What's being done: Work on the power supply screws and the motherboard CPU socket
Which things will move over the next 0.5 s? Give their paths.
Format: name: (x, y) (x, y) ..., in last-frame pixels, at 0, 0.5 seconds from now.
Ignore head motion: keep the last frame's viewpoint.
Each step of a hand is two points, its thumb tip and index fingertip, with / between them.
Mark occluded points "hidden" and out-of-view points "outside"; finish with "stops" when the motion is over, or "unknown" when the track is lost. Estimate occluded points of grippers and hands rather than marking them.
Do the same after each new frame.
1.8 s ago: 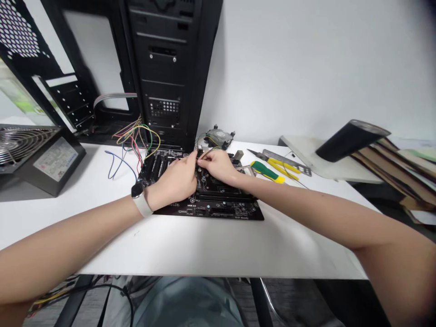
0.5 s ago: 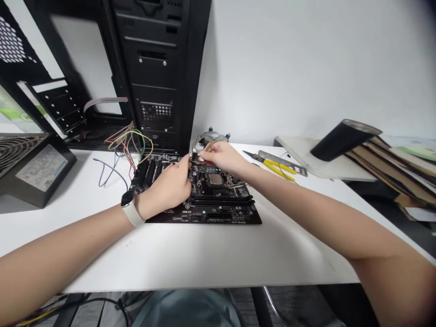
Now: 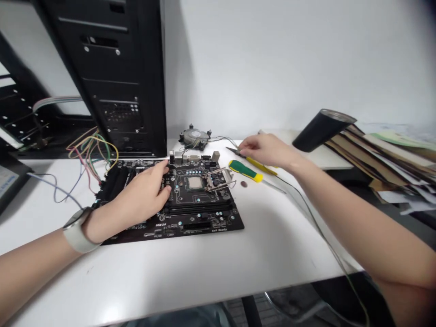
yellow and black power cable: (303, 198) (314, 217)
right hand: (241, 152)/(237, 154) (248, 177)/(248, 170)

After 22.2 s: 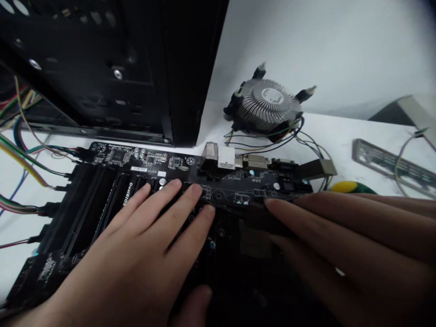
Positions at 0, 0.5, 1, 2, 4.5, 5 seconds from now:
left hand: (191, 270)/(213, 213) (187, 273)/(211, 213) (195, 265)/(209, 205) unknown

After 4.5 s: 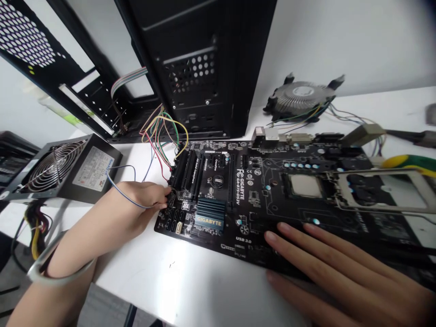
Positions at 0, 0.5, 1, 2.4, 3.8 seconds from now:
blue and white connector wire: hidden hidden (126, 175) (123, 186) (124, 187)

